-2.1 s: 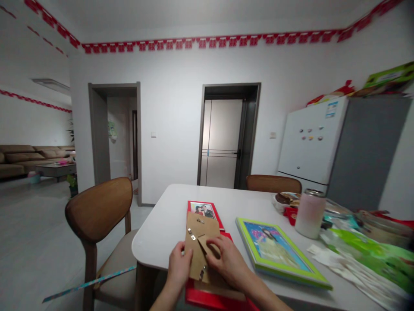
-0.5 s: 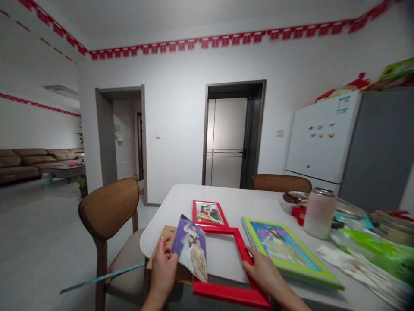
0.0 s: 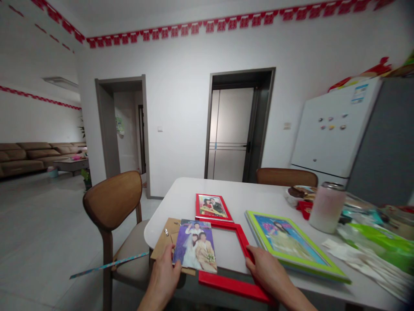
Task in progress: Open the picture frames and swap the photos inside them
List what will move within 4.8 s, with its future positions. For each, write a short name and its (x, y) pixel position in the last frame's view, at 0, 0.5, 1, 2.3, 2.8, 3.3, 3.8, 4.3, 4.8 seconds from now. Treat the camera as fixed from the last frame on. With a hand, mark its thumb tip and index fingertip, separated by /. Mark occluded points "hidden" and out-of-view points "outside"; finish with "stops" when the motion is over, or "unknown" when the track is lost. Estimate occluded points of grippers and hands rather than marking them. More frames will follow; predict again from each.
red picture frame: (231, 257) (231, 256) (227, 254) (231, 255) (226, 253) (226, 253) (224, 249) (228, 251) (228, 251)
brown cardboard frame backing: (168, 242) (168, 242) (168, 242) (168, 242) (177, 239) (223, 245) (231, 247) (232, 250) (229, 249)
purple wedding photo: (196, 246) (197, 243) (195, 226) (228, 248) (224, 249) hidden hidden hidden hidden
left hand: (177, 258)/(176, 245) (195, 276)/(200, 252) (189, 238)/(195, 229) (219, 284)/(213, 255) (167, 270)/(175, 242) (208, 256)/(216, 243) (232, 274)/(226, 255) (225, 293)/(221, 261) (225, 287)/(220, 258)
right hand: (248, 256)/(245, 252) (249, 256)/(246, 251) (236, 250)/(231, 238) (235, 236)/(229, 231) (233, 245)/(231, 239) (224, 251)/(221, 234) (234, 263)/(228, 250) (247, 255)/(239, 249) (238, 247)/(239, 254)

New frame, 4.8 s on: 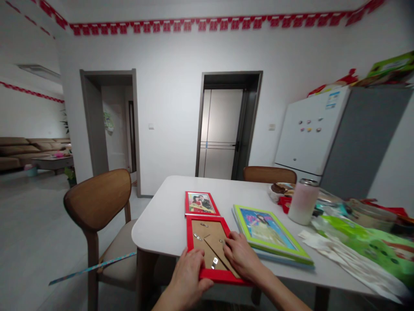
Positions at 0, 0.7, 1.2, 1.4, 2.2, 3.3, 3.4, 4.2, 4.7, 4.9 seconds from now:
red picture frame: (215, 246) (213, 245) (211, 248) (211, 249) (212, 252) (265, 217) (267, 219) (271, 229) stops
purple wedding photo: hidden hidden hidden hidden hidden (264, 216) (267, 218) (271, 228) stops
red picture frame: (201, 203) (201, 203) (201, 203) (201, 203) (201, 203) (201, 203) (201, 203) (202, 205) (200, 229) (199, 231)
photo of couple with red dress: (201, 202) (201, 202) (201, 202) (201, 202) (201, 202) (201, 202) (201, 202) (202, 203) (200, 227) (200, 229)
left hand: (211, 282)/(208, 253) (211, 283)/(208, 258) (208, 287)/(207, 259) (208, 288)/(206, 264) (209, 299)/(206, 260) (246, 225)/(241, 213) (253, 229)/(247, 215) (206, 223)/(201, 211) (217, 270)/(213, 244) (210, 256)/(215, 245)
right hand: (225, 242)/(225, 249) (219, 275)/(214, 277) (202, 243)/(195, 244) (204, 244)/(194, 242) (207, 222)/(207, 225) (283, 218)/(278, 210) (285, 220)/(280, 213) (220, 230)/(216, 217) (223, 249)/(221, 237) (225, 247)/(222, 235)

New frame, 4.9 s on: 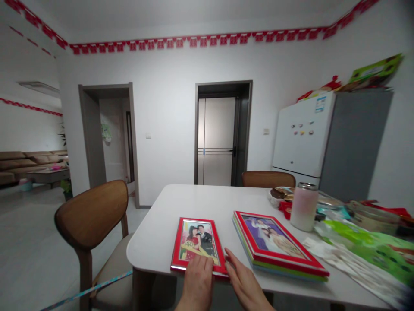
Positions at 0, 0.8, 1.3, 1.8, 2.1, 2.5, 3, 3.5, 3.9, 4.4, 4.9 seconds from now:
red picture frame: (199, 245) (197, 249) (203, 258) (203, 258) (204, 258) (204, 259) (207, 259) stops
brown cardboard frame backing: hidden (196, 243) (200, 256) (200, 256) (201, 254) (198, 257) (202, 258) (203, 258) (201, 254) (167, 247) (158, 252)
photo of couple with red dress: (199, 243) hidden hidden hidden hidden hidden hidden hidden hidden (201, 253) (205, 254)
left hand: (211, 274)/(216, 261) (185, 250)/(172, 234) (183, 286)/(178, 264) (193, 295)/(192, 266) (195, 296)/(192, 263) (196, 299)/(192, 270) (196, 297)/(193, 271) (195, 295)/(193, 274) (198, 293)/(192, 260) (156, 247)/(157, 237) (143, 252)/(145, 240)
right hand: (226, 263)/(222, 248) (202, 260)/(200, 239) (212, 274)/(199, 271) (201, 274)/(197, 275) (189, 250)/(187, 250) (193, 237)/(194, 238) (205, 240)/(199, 236) (216, 247)/(212, 247) (213, 260)/(208, 245) (208, 244)/(206, 234) (227, 252)/(225, 237)

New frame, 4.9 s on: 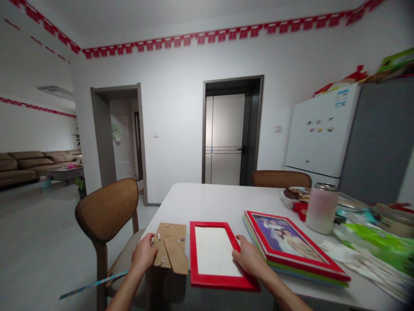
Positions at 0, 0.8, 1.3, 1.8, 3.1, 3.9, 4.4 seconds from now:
brown cardboard frame backing: (171, 246) (160, 246) (160, 246) (160, 246) (160, 246) (167, 245) (212, 248)
photo of couple with red dress: (216, 251) (187, 237) (187, 249) (189, 248) (222, 249) (215, 251) hidden
left hand: (156, 246)/(157, 235) (179, 237)/(176, 226) (171, 260)/(169, 248) (187, 277)/(196, 254) (203, 270)/(201, 250) (153, 265)/(163, 248) (204, 262)/(212, 250)
right hand: (238, 250)/(236, 236) (238, 245)/(236, 232) (241, 251)/(238, 242) (232, 254)/(229, 240) (232, 239)/(226, 238) (220, 250)/(218, 247) (221, 261)/(216, 245)

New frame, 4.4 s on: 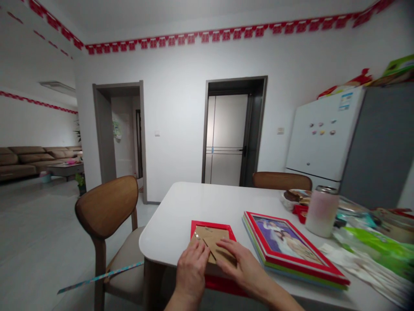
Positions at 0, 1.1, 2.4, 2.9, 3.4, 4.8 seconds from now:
red picture frame: (217, 255) (221, 256) (218, 256) (220, 260) (218, 257) (269, 218)
brown cardboard frame backing: (213, 247) (221, 254) (212, 253) (212, 256) (218, 250) hidden
left hand: (203, 261)/(211, 249) (220, 292)/(213, 264) (218, 298)/(211, 265) (220, 302)/(211, 267) (218, 298)/(212, 268) (256, 227)/(242, 213)
right hand: (220, 261)/(216, 244) (230, 248)/(227, 253) (209, 233)/(209, 235) (205, 234)/(204, 237) (203, 246)/(201, 253) unknown

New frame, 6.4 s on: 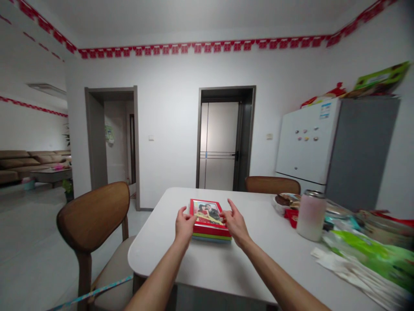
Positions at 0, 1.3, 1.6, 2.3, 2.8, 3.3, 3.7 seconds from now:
red picture frame: (208, 214) (209, 215) (209, 227) (224, 281) (223, 285) (223, 284) (220, 279)
photo of couple with red dress: (208, 213) (209, 213) (210, 225) hidden hidden hidden hidden
left hand: (198, 216)/(188, 205) (196, 219)/(204, 239) (205, 233)/(206, 234) outside/(245, 293) outside/(249, 307) outside/(210, 297) outside/(210, 294)
right hand: (224, 211)/(230, 200) (207, 228)/(208, 219) (211, 250)/(204, 238) (245, 265)/(232, 255) (242, 276)/(233, 267) (236, 267)/(231, 267) (210, 244)/(208, 246)

